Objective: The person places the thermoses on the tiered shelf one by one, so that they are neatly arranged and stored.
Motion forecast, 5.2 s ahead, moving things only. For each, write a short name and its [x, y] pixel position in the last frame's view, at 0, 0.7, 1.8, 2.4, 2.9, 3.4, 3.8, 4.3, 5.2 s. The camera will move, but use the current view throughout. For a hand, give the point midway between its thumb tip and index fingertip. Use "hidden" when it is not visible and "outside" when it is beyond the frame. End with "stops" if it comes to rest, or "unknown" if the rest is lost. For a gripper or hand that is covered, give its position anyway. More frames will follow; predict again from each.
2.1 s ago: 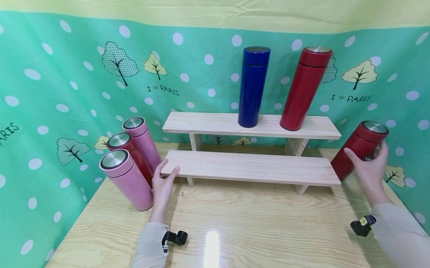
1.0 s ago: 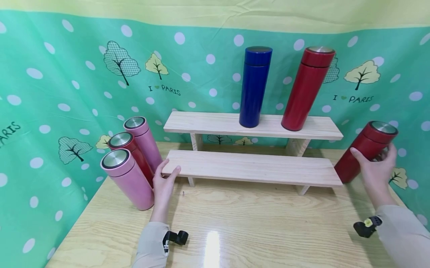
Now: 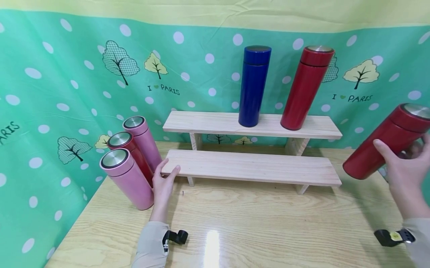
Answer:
red thermos: [388, 141] [383, 136] [338, 137] [312, 134] [289, 132] [273, 129] [257, 126] [236, 119] [218, 96]
right hand: [400, 135] [392, 129] [344, 128] [316, 126] [293, 122] [275, 118] [258, 115] [238, 107] [219, 85]

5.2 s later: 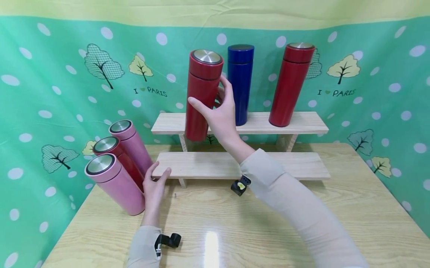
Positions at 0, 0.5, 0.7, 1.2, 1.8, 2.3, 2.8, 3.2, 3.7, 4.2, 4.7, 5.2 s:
red thermos: [202, 96] [199, 87] stops
right hand: [203, 85] [197, 76] [197, 74] [196, 74] [195, 75] [194, 73] [193, 73] [196, 73] [204, 83] [218, 108] [243, 141] [260, 163]

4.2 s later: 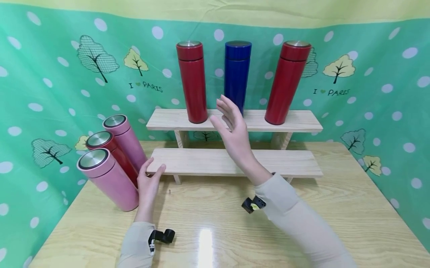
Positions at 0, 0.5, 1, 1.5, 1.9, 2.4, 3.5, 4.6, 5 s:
right hand: [214, 105] [239, 138] [255, 160] [288, 155] [307, 150] [318, 150] [317, 160] [312, 163] [312, 162]

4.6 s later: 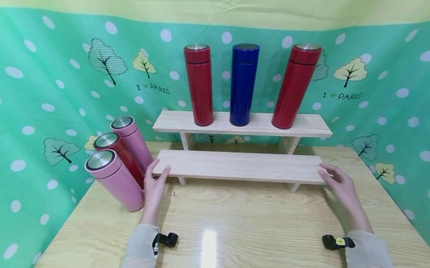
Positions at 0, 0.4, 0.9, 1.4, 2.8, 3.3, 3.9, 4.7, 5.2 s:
left hand: [159, 163] [159, 164] [158, 172] [146, 189] [107, 183] [114, 181] [112, 185] [108, 186] [119, 178]

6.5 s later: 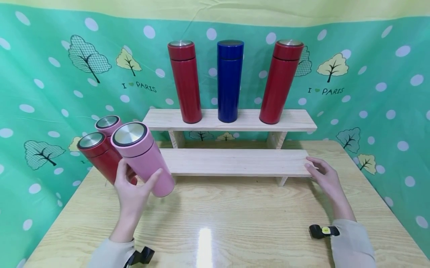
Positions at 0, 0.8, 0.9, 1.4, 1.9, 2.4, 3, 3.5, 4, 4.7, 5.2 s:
pink thermos: [144, 159] [169, 151] [173, 149] [192, 146] [204, 143] [218, 138] [240, 134] [256, 127] [267, 126] [284, 135] [283, 134]
left hand: [144, 163] [169, 153] [172, 151] [191, 148] [202, 145] [217, 140] [237, 134] [253, 128] [266, 127] [280, 136] unknown

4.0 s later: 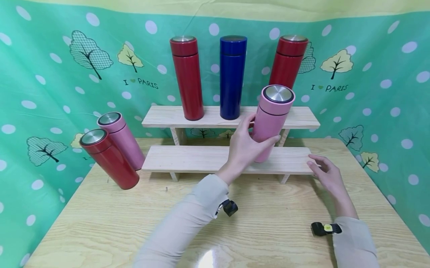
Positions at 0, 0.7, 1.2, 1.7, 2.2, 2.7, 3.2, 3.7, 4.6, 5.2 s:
pink thermos: [270, 124] [287, 132] stops
left hand: [269, 125] [283, 133] unknown

